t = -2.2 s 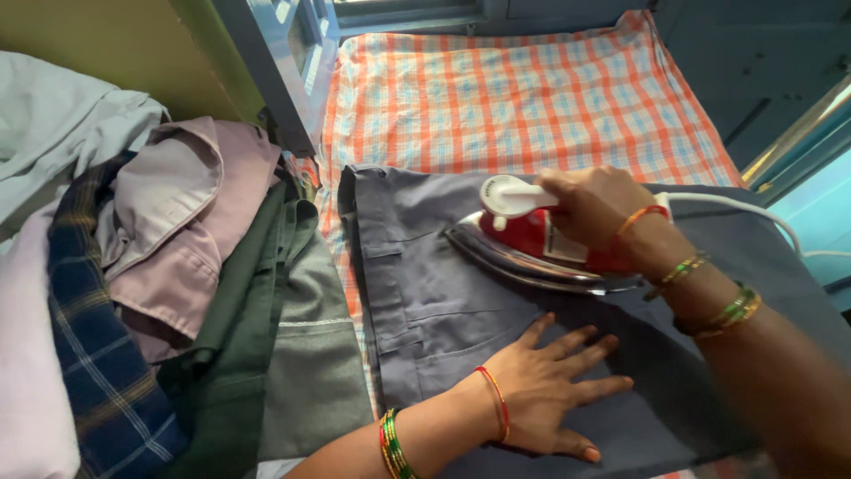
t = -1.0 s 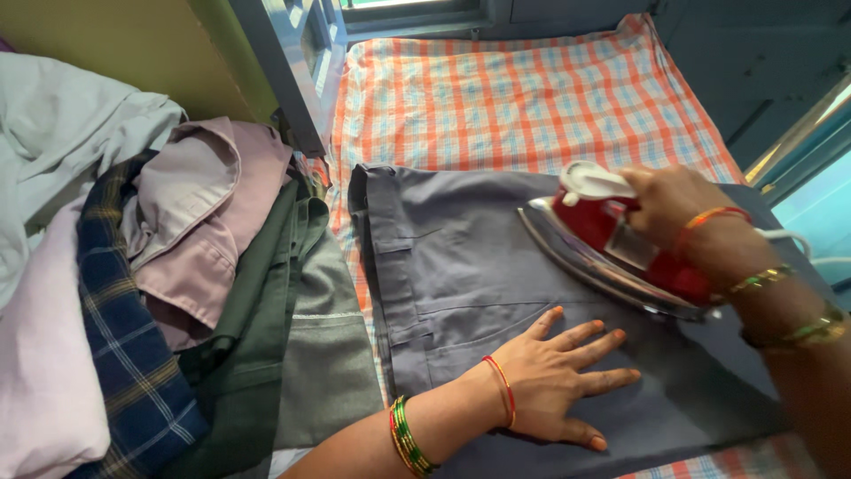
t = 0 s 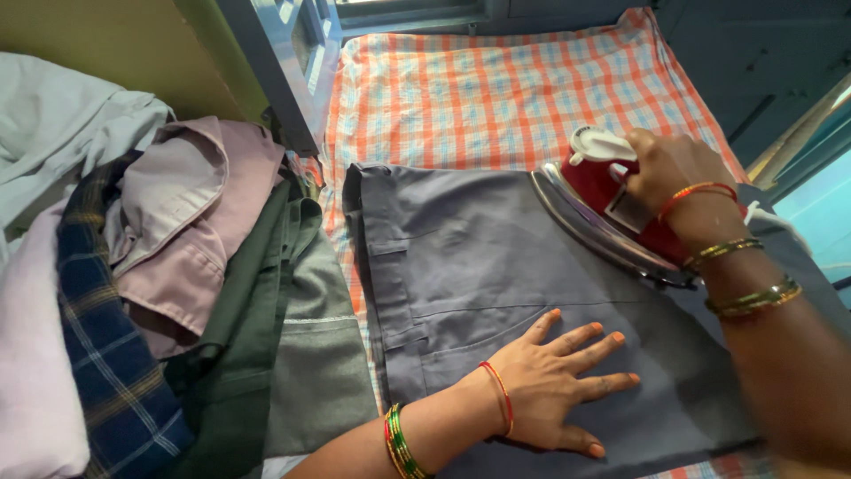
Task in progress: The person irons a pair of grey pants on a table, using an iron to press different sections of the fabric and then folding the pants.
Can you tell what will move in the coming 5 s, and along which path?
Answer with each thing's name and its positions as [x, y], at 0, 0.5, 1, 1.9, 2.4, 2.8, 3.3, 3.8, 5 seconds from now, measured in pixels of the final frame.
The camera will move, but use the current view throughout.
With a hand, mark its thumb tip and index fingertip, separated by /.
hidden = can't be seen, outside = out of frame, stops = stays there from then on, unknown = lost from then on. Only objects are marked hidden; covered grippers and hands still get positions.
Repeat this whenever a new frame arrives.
red and white clothes iron: [620, 213] [652, 247] [677, 270] [539, 198] [615, 243] [582, 241] [495, 222] [501, 225] [506, 211]
right hand: [631, 178]/[631, 140] [662, 206]/[667, 192] [691, 239]/[686, 217] [535, 163]/[541, 151] [613, 213]/[610, 201] [576, 211]/[568, 188] [483, 193]/[481, 171] [493, 188]/[486, 180] [503, 178]/[505, 161]

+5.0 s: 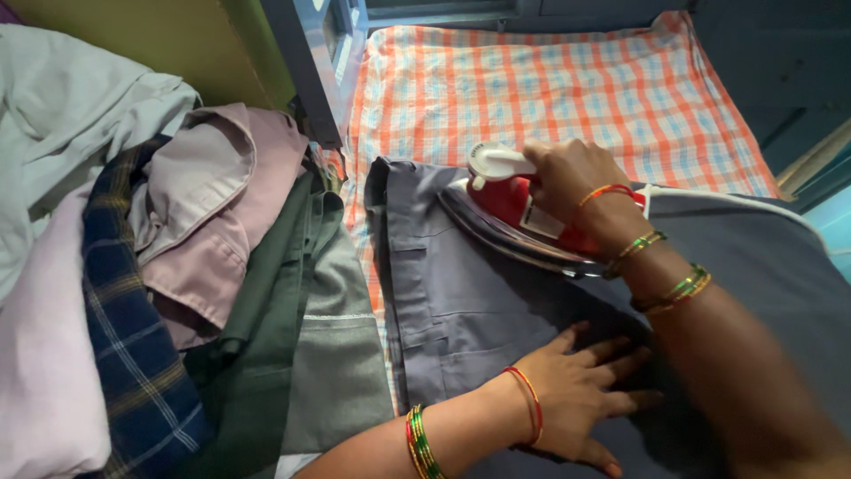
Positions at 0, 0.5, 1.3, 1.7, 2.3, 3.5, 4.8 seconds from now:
red and white clothes iron: [535, 217] [504, 201] [657, 244] [725, 270] [689, 217] [785, 327] [836, 363]
right hand: [533, 184]/[537, 166] [495, 165]/[502, 154] [669, 207]/[661, 171] [757, 233]/[763, 198] [705, 176]/[716, 145] [823, 287]/[809, 212] outside/[829, 250]

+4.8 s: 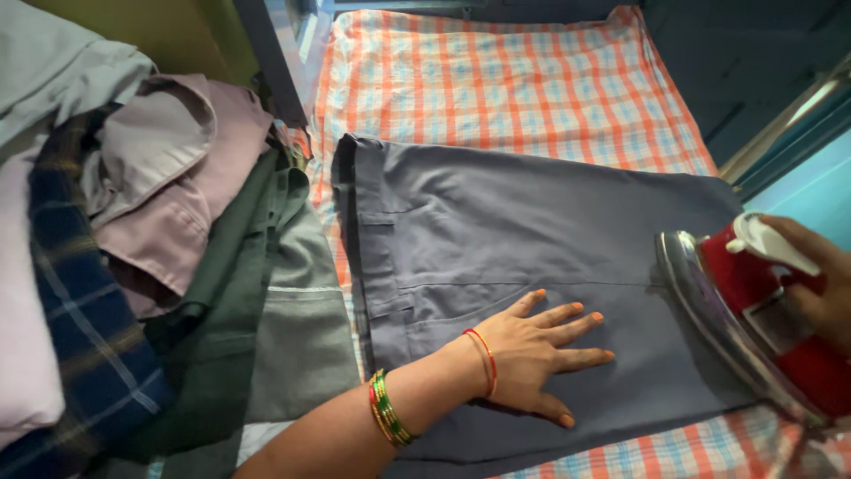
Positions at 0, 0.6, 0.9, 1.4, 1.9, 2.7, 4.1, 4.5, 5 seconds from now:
red and white clothes iron: [758, 319] [757, 257] [762, 233] [757, 244] [764, 299] [722, 214] [696, 243] [667, 215] [717, 295]
right hand: [788, 293]/[752, 219] [785, 215]/[778, 164] [766, 185]/[759, 139] [748, 212]/[731, 166] [745, 250]/[722, 200] [741, 169]/[734, 119] [716, 207]/[703, 147] [686, 176]/[678, 120] [746, 260]/[726, 201]

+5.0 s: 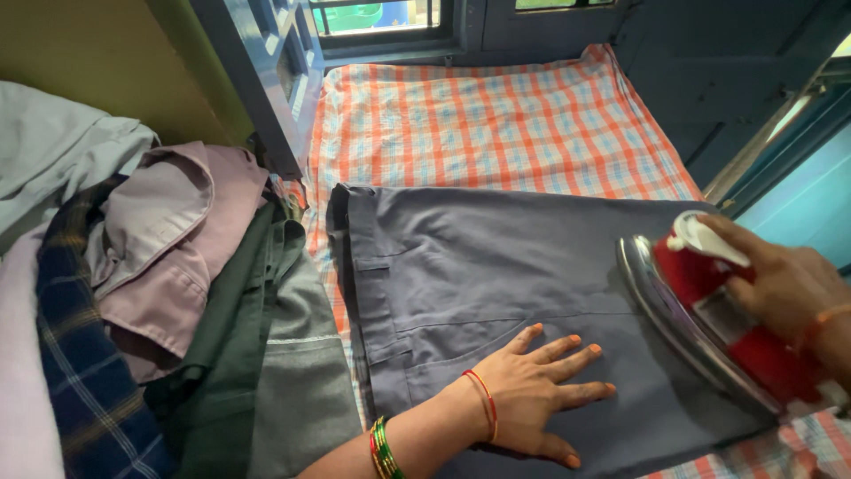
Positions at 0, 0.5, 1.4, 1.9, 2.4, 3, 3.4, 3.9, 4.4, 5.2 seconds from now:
red and white clothes iron: [711, 317] [704, 315] [622, 250] [630, 255] [627, 248] [721, 330] [691, 286] [665, 251] [666, 254] [739, 348]
right hand: [736, 281]/[710, 223] [719, 284]/[687, 218] [632, 214]/[609, 156] [643, 218]/[613, 164] [641, 214]/[611, 158] [740, 301]/[703, 235] [709, 247]/[685, 191] [685, 216]/[665, 163] [682, 220]/[665, 163] [760, 322]/[705, 264]

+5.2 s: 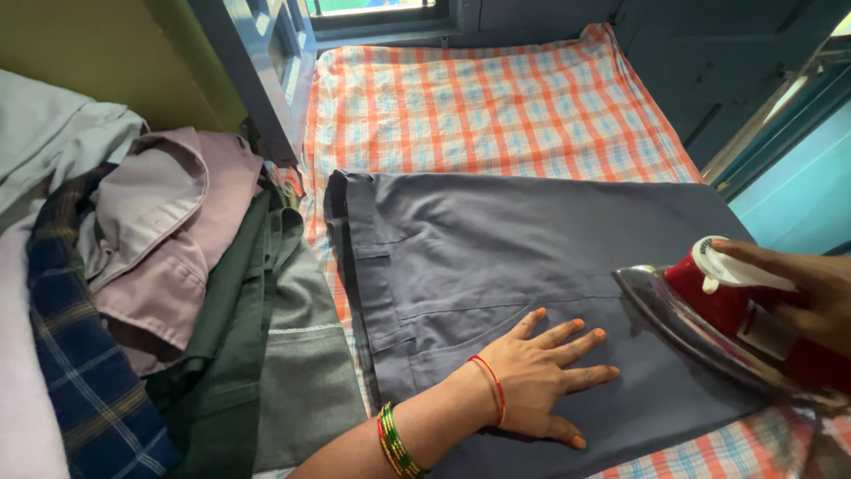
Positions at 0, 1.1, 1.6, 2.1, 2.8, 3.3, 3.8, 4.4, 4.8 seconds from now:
red and white clothes iron: [738, 327] [608, 211] [674, 285] [701, 322] [574, 224] [557, 231] [607, 272] [603, 323] [537, 269]
left hand: [582, 449]/[614, 371] [580, 448]/[613, 370] [580, 449]/[614, 371] [583, 445]/[619, 384] [578, 447]/[626, 398] [578, 425]/[620, 399] [587, 427]/[622, 406] [584, 468]/[580, 440] [580, 470]/[579, 437]
right hand: [758, 302]/[706, 246] [613, 175]/[594, 119] [691, 253]/[660, 190] [709, 300]/[666, 240] [582, 191]/[554, 134] [579, 198]/[553, 137] [625, 230]/[595, 166] [607, 299]/[561, 228] [535, 237]/[496, 179]

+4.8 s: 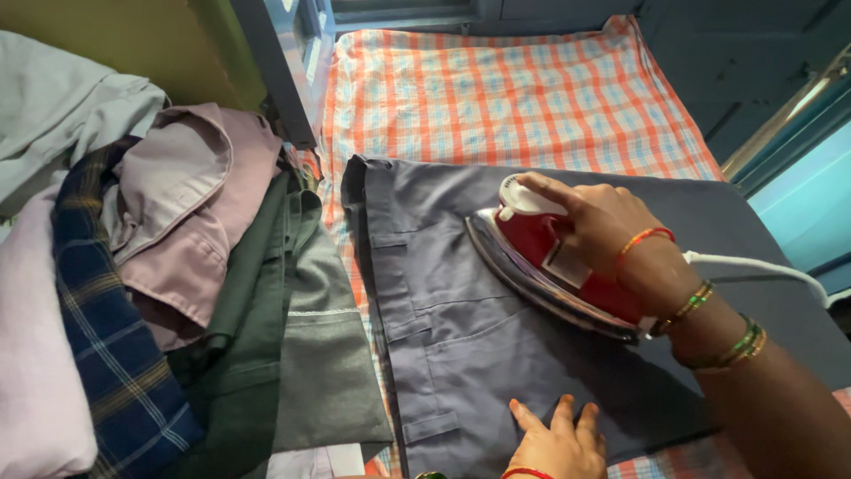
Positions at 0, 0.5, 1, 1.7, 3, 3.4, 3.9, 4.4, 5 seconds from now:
red and white clothes iron: [558, 262] [614, 293] [666, 320] [551, 236] [669, 315] [626, 262] [556, 206] [568, 217] [706, 314]
left hand: [593, 465]/[591, 433] [593, 458]/[592, 429] [597, 461]/[595, 425] [592, 462]/[597, 425] [596, 440]/[580, 421] [590, 458]/[595, 425] [597, 435]/[586, 424] [593, 447]/[590, 421] [611, 444]/[588, 411]
right hand: [557, 230]/[520, 170] [610, 267]/[565, 200] [685, 300]/[632, 227] [552, 201]/[520, 150] [685, 275]/[648, 210] [637, 230]/[605, 171] [560, 175]/[532, 123] [573, 183]/[545, 129] [714, 280]/[689, 213]

